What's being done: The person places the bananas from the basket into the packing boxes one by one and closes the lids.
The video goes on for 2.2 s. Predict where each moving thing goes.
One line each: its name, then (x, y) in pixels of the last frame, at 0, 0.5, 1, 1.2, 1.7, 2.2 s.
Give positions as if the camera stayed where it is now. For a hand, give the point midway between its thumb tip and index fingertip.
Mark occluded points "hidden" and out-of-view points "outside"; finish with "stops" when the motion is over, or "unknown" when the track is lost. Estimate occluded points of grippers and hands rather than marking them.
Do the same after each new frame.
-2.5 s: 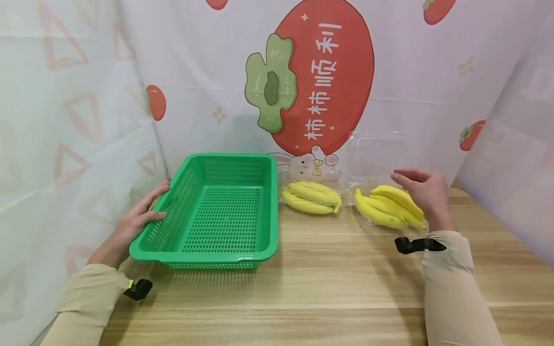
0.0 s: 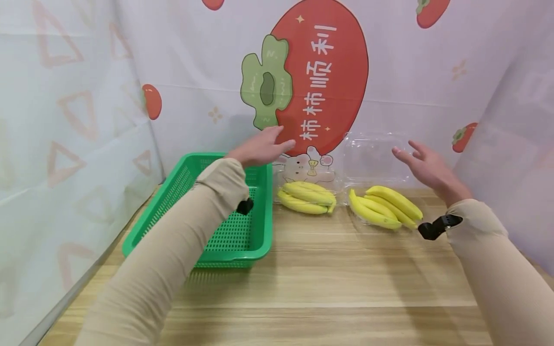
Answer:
left hand: (288, 134) (328, 125) (336, 137) (338, 140) (345, 142) (348, 144)

